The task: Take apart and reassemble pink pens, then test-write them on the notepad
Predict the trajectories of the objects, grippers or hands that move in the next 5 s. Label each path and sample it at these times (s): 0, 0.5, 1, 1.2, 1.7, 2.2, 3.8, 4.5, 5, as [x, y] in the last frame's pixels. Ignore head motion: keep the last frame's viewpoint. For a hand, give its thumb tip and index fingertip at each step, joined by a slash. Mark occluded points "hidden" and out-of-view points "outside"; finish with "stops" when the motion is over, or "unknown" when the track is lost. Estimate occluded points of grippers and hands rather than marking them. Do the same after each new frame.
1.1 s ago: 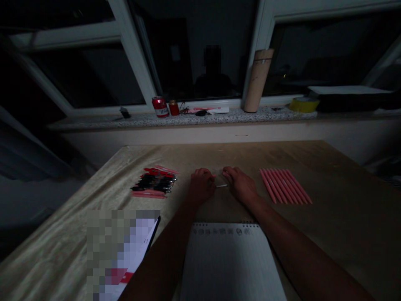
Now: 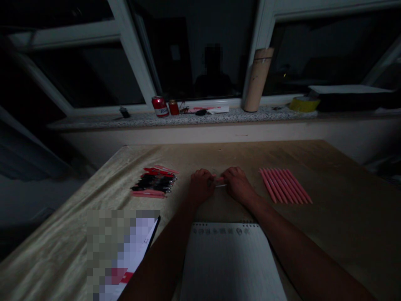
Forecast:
pink pen rear barrel: hidden hidden hidden hidden hidden [211, 176] [231, 179] hidden hidden
left hand: [213, 183]/[214, 180] [214, 181]/[215, 179] [216, 182]/[216, 179] [218, 182]/[218, 178] [211, 176]/[212, 174] [206, 179]/[208, 175] [197, 169]/[198, 170] [217, 181]/[215, 180] [212, 179]/[212, 179]
right hand: [227, 180]/[222, 178] [230, 179]/[226, 177] [231, 178]/[225, 176] [232, 178]/[226, 173] [228, 178]/[226, 173] [216, 170]/[212, 169] [246, 162]/[241, 165] [223, 181]/[221, 181] [222, 181]/[221, 181]

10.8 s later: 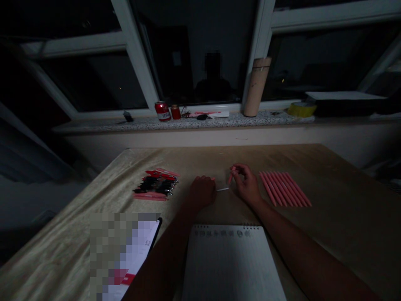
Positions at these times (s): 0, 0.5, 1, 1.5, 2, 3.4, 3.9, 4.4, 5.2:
white pen refill: [222, 189] [222, 185] [218, 173] [214, 166] [217, 170] [229, 166] [224, 171] [221, 172] [225, 170]
pink pen rear barrel: [231, 176] [231, 175] [231, 177] [226, 177] stops
left hand: [215, 189]/[214, 188] [218, 186]/[218, 186] [217, 172]/[216, 171] [211, 163]/[212, 161] [216, 166]/[218, 164] [219, 179]/[219, 178] [219, 161]/[219, 160] [220, 162]/[220, 160] [214, 177]/[212, 176]
right hand: [234, 172]/[234, 167] [231, 175]/[230, 171] [234, 173]/[234, 167] [227, 177]/[226, 171] [225, 180]/[222, 173] [227, 176]/[228, 169] [225, 180]/[223, 173] stops

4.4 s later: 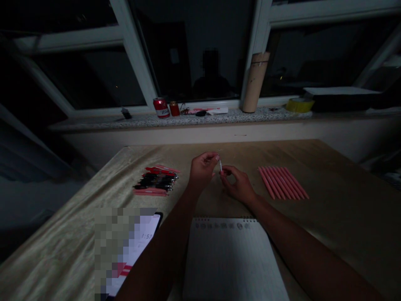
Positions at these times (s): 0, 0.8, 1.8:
pink pen front barrel: [214, 175] [212, 174] [212, 152]
left hand: [219, 157]/[218, 155] [213, 173]/[211, 171] [209, 149]/[207, 146]

